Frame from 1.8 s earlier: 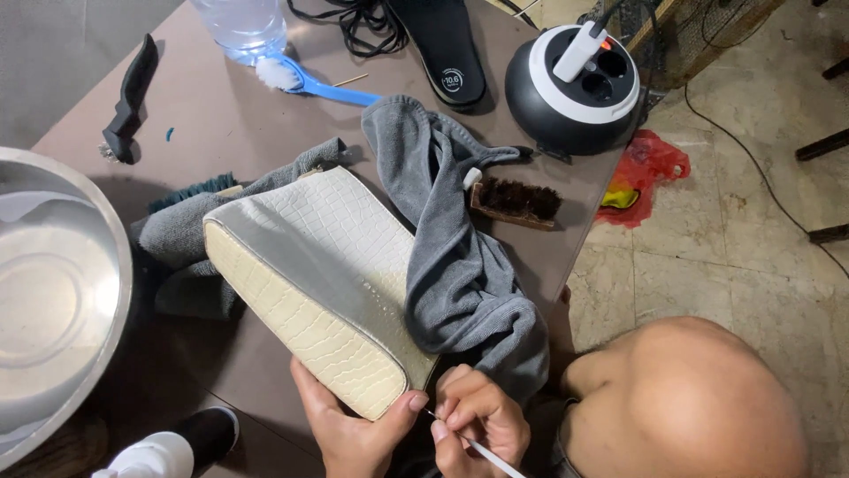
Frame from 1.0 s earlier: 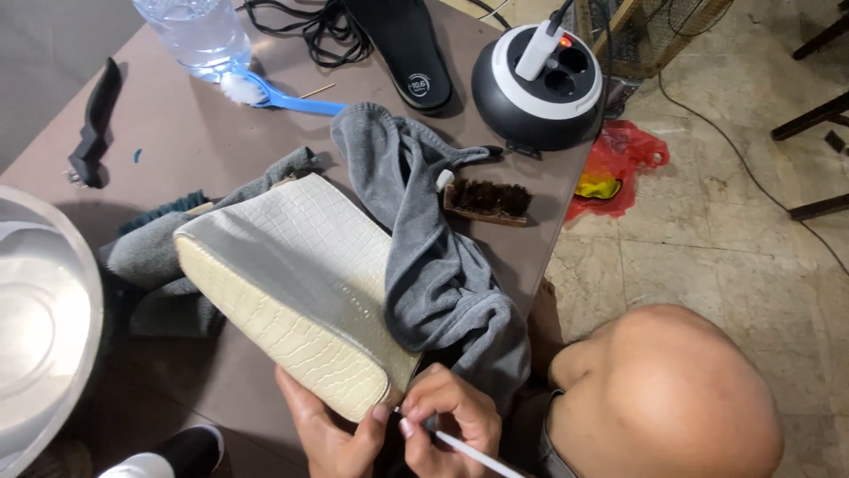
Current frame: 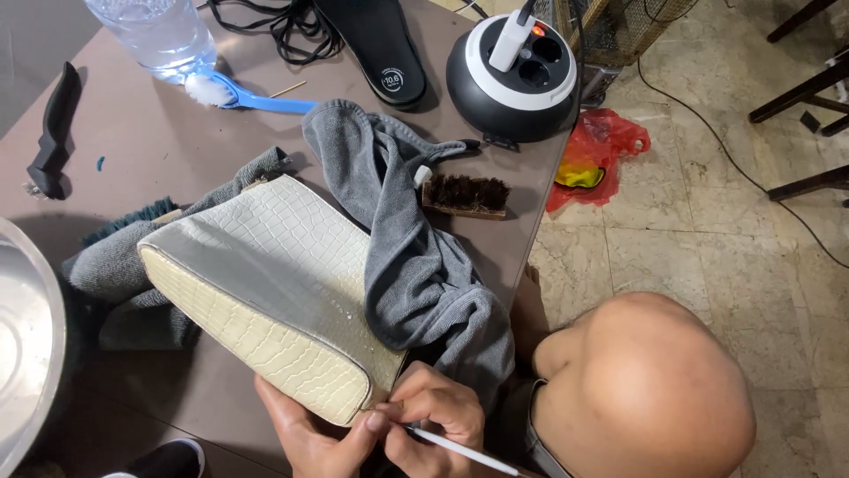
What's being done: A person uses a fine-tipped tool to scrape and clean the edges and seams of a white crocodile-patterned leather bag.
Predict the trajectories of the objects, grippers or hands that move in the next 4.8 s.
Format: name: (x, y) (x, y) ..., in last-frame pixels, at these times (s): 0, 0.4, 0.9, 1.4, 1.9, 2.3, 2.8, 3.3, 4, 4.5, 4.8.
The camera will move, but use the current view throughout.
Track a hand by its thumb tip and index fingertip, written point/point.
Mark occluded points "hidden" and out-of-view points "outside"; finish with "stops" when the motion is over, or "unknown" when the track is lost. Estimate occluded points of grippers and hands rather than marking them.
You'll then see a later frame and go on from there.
white crocodile-patterned leather bag: (269, 292) (270, 294) (270, 293) (268, 290) (270, 291) (271, 292) (274, 288) (276, 285) (250, 325) (244, 320) (244, 320)
white-handled hooked pick tool: (446, 443) (445, 445) (447, 446) (447, 449) (429, 447) (440, 446) (442, 445) (448, 445) (412, 471) (422, 457) (428, 449)
left hand: (367, 412)/(282, 348) (362, 403)/(282, 350) (361, 403)/(283, 351) (358, 407)/(282, 350) (330, 417)/(275, 343) (269, 399)/(284, 338) (265, 372)/(292, 362) (311, 388)/(288, 385) (319, 417)/(324, 369) (317, 386)/(331, 377) (318, 387)/(333, 375)
right hand: (383, 436)/(386, 427) (389, 426)/(395, 420) (394, 427)/(404, 429) (399, 429)/(421, 433) (387, 435)/(418, 440) (403, 431)/(424, 434) (401, 430)/(422, 433) (399, 430)/(422, 429) (383, 459)/(390, 454) (396, 441)/(411, 438) (401, 433)/(413, 435)

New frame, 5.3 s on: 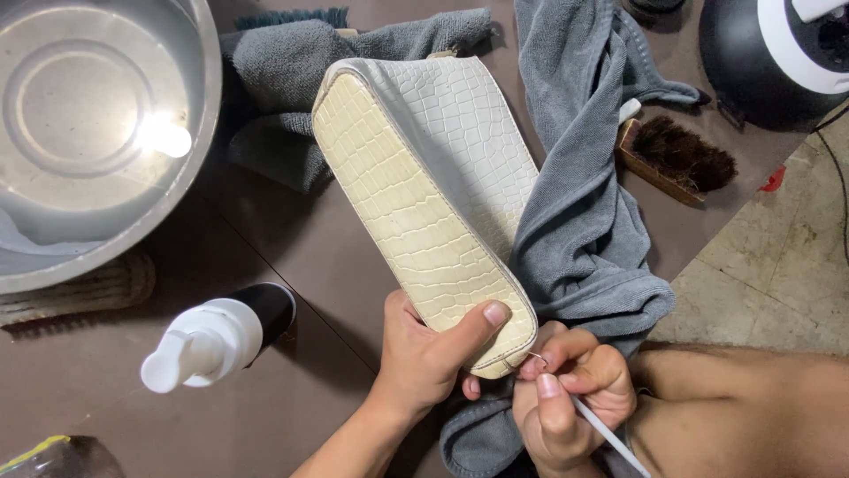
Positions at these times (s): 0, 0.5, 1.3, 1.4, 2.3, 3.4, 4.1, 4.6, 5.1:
white-handled hooked pick tool: (588, 414) (591, 411) (592, 412) (593, 412) (574, 417) (565, 421) stops
right hand: (546, 382)/(569, 390) (545, 375)/(573, 385) (544, 375)/(573, 386) (545, 374)/(573, 384) (529, 379)/(565, 394) (525, 382)/(558, 403) stops

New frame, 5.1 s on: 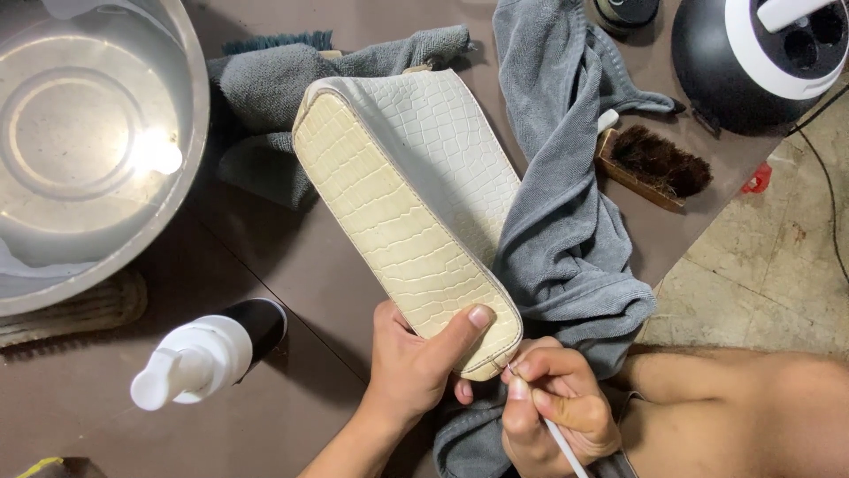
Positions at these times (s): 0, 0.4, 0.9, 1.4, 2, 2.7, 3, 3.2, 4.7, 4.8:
right hand: (512, 390)/(541, 407) (515, 388)/(547, 408) (519, 389)/(522, 371) (516, 382)/(526, 372) (514, 380)/(520, 371) stops

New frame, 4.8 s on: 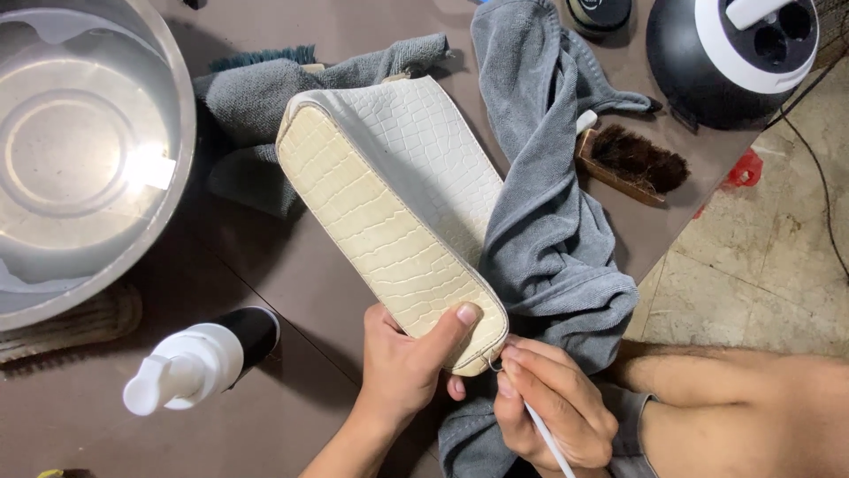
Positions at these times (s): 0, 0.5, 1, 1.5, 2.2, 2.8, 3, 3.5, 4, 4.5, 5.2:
white-handled hooked pick tool: (540, 422) (538, 420) (539, 421) (538, 422) (537, 421) (537, 420) (533, 420) (535, 420) (535, 420) (542, 418) (567, 411)
right hand: (501, 377)/(505, 369) (502, 375)/(508, 367) (502, 375)/(509, 368) (502, 373)/(508, 365) (502, 377)/(509, 369) (502, 375)/(508, 365) (498, 378)/(507, 370) (502, 377)/(508, 368) (501, 375)/(509, 366) (508, 373)/(516, 364) (526, 373)/(521, 356)

